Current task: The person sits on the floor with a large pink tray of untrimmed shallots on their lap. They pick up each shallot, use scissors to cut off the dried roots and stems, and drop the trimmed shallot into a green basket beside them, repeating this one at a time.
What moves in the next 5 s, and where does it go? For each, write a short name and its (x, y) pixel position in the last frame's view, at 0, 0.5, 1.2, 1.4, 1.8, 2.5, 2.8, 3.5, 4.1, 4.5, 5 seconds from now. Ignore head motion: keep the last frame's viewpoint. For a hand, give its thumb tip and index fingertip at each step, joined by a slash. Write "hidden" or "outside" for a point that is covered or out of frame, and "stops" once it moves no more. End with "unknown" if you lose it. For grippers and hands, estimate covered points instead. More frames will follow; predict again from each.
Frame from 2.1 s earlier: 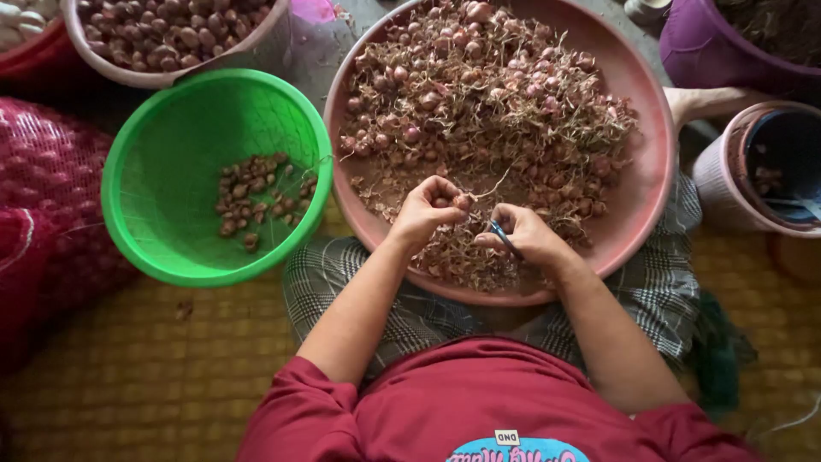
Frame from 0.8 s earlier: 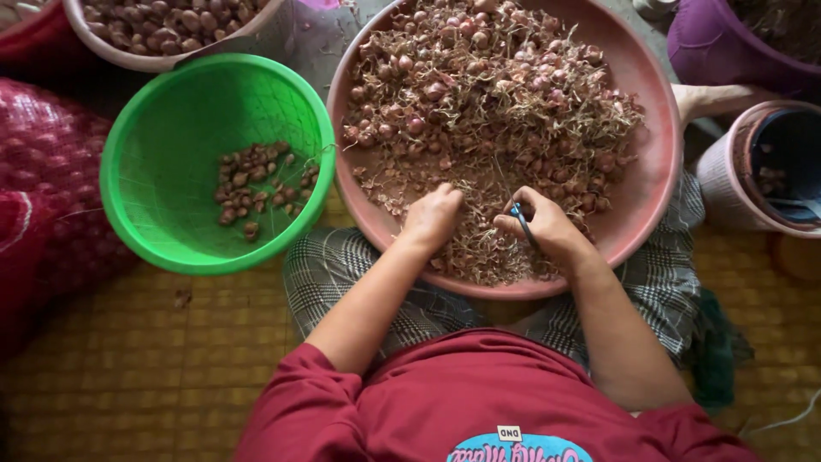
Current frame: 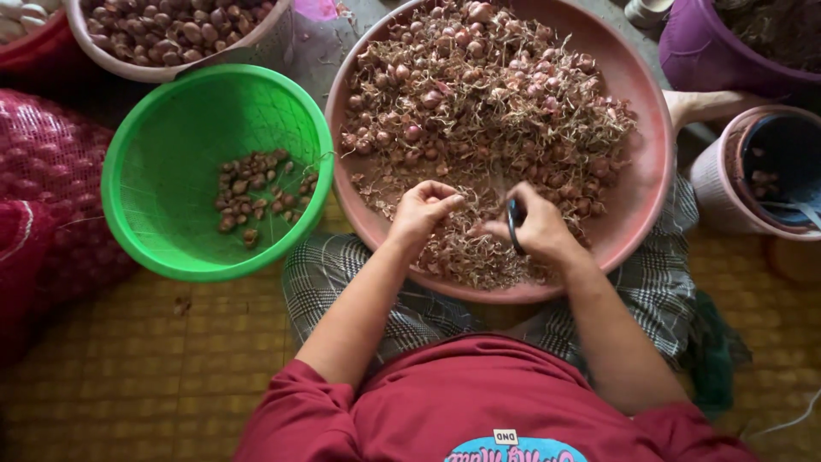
blue and black scissors: (511, 209) (503, 222) (517, 203) (516, 199) (514, 203) (514, 208) (537, 195) (501, 224) (509, 208) (506, 217) (495, 229)
small shallot: hidden hidden (445, 177) (489, 207) (492, 211) (491, 215) (480, 206) (469, 206) hidden hidden hidden
small shallot: hidden hidden hidden hidden hidden hidden hidden hidden hidden (426, 163) (465, 206)
left hand: (460, 199)/(455, 196) (461, 202)/(457, 199) (451, 176)/(449, 171) (485, 207)/(487, 202) (486, 210)/(484, 204) (485, 212)/(482, 211) (479, 208)/(478, 202) (472, 209)/(465, 197) (358, 150)/(349, 142) (434, 171)/(421, 161) (468, 213)/(462, 202)
right hand: (487, 231)/(509, 211) (484, 243)/(495, 225) (492, 213)/(508, 194) (494, 210)/(503, 185) (495, 216)/(504, 191) (492, 220)/(503, 195) (509, 202)/(525, 180) (482, 243)/(498, 235) (485, 224)/(502, 212) (481, 236)/(505, 222) (473, 242)/(488, 233)

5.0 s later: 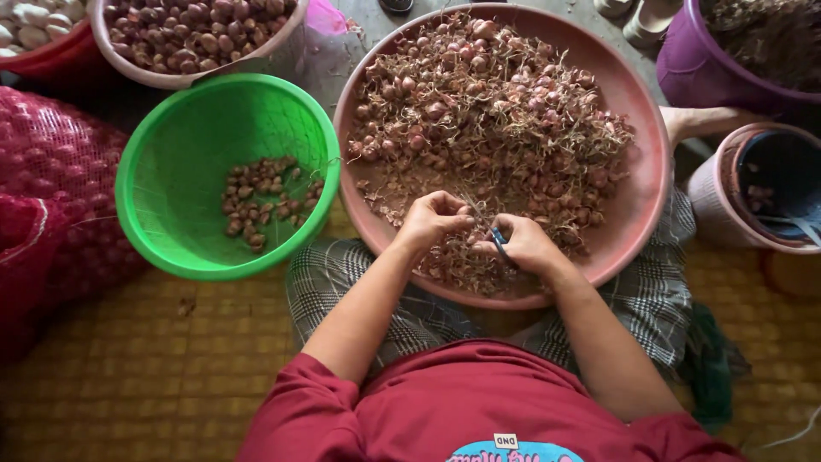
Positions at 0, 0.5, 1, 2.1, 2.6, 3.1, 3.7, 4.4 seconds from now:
blue and black scissors: (496, 236) (505, 226) (507, 215) (500, 239) (502, 228) (491, 236) (493, 237) (503, 231)
small shallot: hidden hidden (437, 188) (467, 218) hidden hidden hidden hidden
small shallot: hidden hidden hidden hidden (418, 146) (450, 193) (467, 212) (451, 215)
left hand: (470, 220)/(464, 210) (433, 176)/(431, 172) (441, 195)/(430, 180) (470, 222)/(466, 214) (414, 168)/(419, 161) (454, 196)/(448, 186) (464, 211)/(460, 203) (452, 198)/(444, 196)
right hand: (474, 248)/(489, 240) (483, 238)/(498, 227) (480, 228)/(491, 209) (479, 251)/(498, 242) (480, 239)/(500, 226) (470, 253)/(487, 237) (471, 251)/(485, 239) (478, 242)/(499, 228)

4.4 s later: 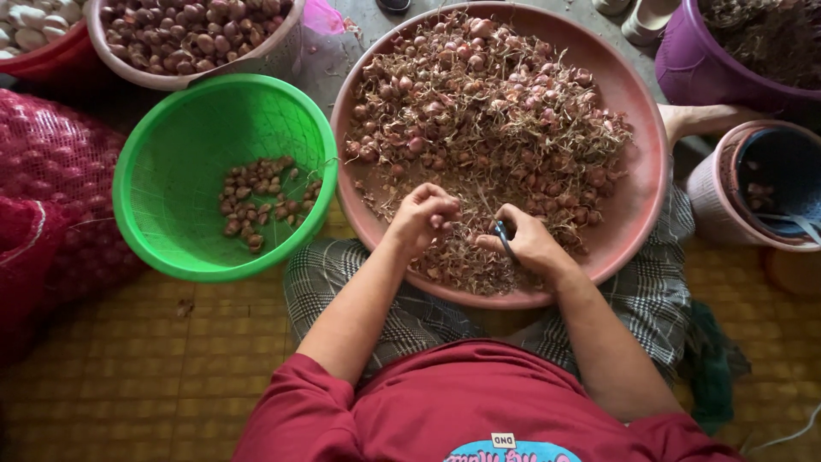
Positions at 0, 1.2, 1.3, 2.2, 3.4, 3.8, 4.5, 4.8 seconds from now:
blue and black scissors: (500, 231) (490, 234) (491, 235) (509, 226) (504, 224) (501, 204) (520, 204) (506, 206)
small shallot: hidden hidden hidden hidden hidden (467, 209) (488, 219) (483, 216)
left hand: (450, 198)/(442, 196) (466, 218)/(463, 211) (465, 219)/(464, 209) (416, 151)/(416, 137) (427, 153)/(431, 149) (466, 200)/(462, 206) (488, 224)/(486, 217) (477, 211)/(478, 206)
right hand: (475, 242)/(497, 228) (473, 253)/(490, 233) (471, 250)/(488, 238) (485, 236)/(501, 228) (481, 228)/(493, 226) (476, 221)/(489, 197) (492, 208)/(510, 195) (484, 216)/(496, 199)

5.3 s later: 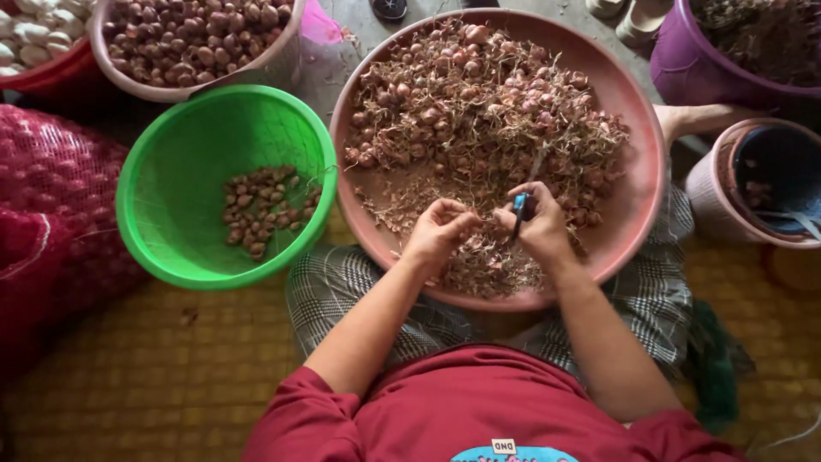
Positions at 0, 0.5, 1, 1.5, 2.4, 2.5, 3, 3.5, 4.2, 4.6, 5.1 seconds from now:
blue and black scissors: (521, 203) (495, 235) (505, 240) (501, 244) (491, 235) (490, 233) (509, 218) (515, 209) (573, 191) (556, 204) (536, 202)
small shallot: (472, 219) (470, 217) (463, 210) (469, 220) (460, 199) (465, 206) (466, 208) (467, 210) hidden hidden hidden
left hand: (469, 216)/(465, 209) (464, 214)/(463, 209) (460, 211)/(455, 202) (467, 219)/(464, 213) (456, 199)/(457, 192) (463, 204)/(466, 201) (462, 207)/(469, 199) (465, 215)/(469, 201) (360, 178)/(354, 173) (479, 248)/(491, 228) (490, 208)/(480, 186)
right hand: (495, 211)/(509, 194) (476, 254)/(494, 240) (484, 259)/(500, 240) (480, 255)/(493, 245) (469, 248)/(486, 236) (467, 247)/(487, 233) (486, 228)/(499, 213) (490, 227)/(503, 203) (547, 201)/(565, 178) (552, 215)/(561, 194) (514, 212)/(544, 190)

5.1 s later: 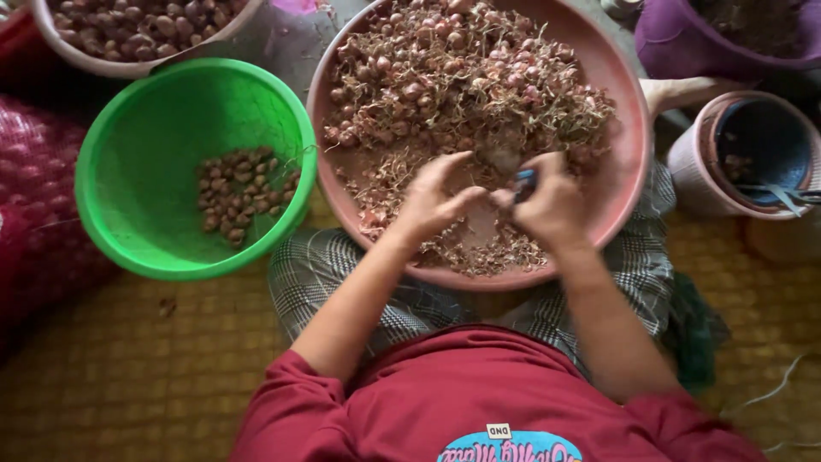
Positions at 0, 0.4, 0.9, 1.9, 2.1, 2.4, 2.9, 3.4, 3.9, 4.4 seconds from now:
blue and black scissors: (523, 180) (359, 141) (371, 153) (369, 150) (376, 161) (405, 167) (483, 189) (489, 179) stops
purple basket of trimmings: (731, 32) (731, 32) (731, 32) (731, 32) (731, 32) (731, 32) (731, 32) (731, 32) (731, 32) (710, 9)
handful of dried roots and skins: hidden (420, 210) (420, 210) (426, 205) (491, 171) (551, 155) (543, 140) (558, 106) outside hidden
left hand: (477, 187)/(466, 165) (363, 128)/(376, 120) (380, 138)/(395, 138) (355, 123)/(376, 119) (362, 127)/(381, 127) (416, 135)/(431, 130) (508, 189)/(514, 184) (516, 172)/(523, 180) (508, 174)/(508, 191) (500, 157)/(504, 176)
right hand: (501, 191)/(531, 167) (491, 174)/(490, 163) (445, 173)/(439, 159) (437, 206)/(438, 201) (493, 160)/(487, 160) (575, 127)/(567, 125) (570, 99)/(548, 98) (582, 64)/(547, 66) outside (617, 28)/(632, 10)

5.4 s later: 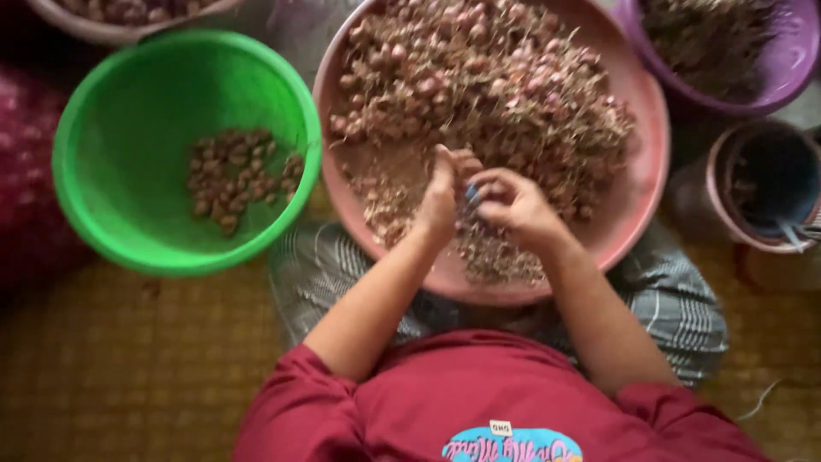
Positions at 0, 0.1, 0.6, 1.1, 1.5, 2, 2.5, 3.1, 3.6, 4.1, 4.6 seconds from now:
blue and black scissors: (471, 193) (488, 178) (526, 196) (502, 233) (507, 231) (526, 216) (538, 210) (538, 192) (530, 210) (520, 224) (536, 210)
small shallot: hidden hidden hidden hidden hidden hidden hidden (500, 202) (482, 180) (479, 215) hidden
left hand: (445, 157)/(469, 159) (430, 161)/(450, 154) (462, 228)/(466, 222) (465, 199)/(459, 191) (469, 208)/(464, 200) (460, 207)/(457, 204) (473, 166)/(471, 161) (492, 201)/(491, 205) (480, 184)/(479, 183) (480, 192)/(478, 194) (464, 153)/(460, 147)
right hand: (480, 209)/(474, 179) (493, 197)/(486, 171) (504, 214)/(514, 195) (482, 250)/(497, 233) (486, 240)/(497, 232) (505, 225)/(510, 219) (515, 218)/(521, 210) (510, 204)/(522, 184) (506, 224)/(527, 202) (502, 234)/(514, 222) (512, 221)/(524, 202)

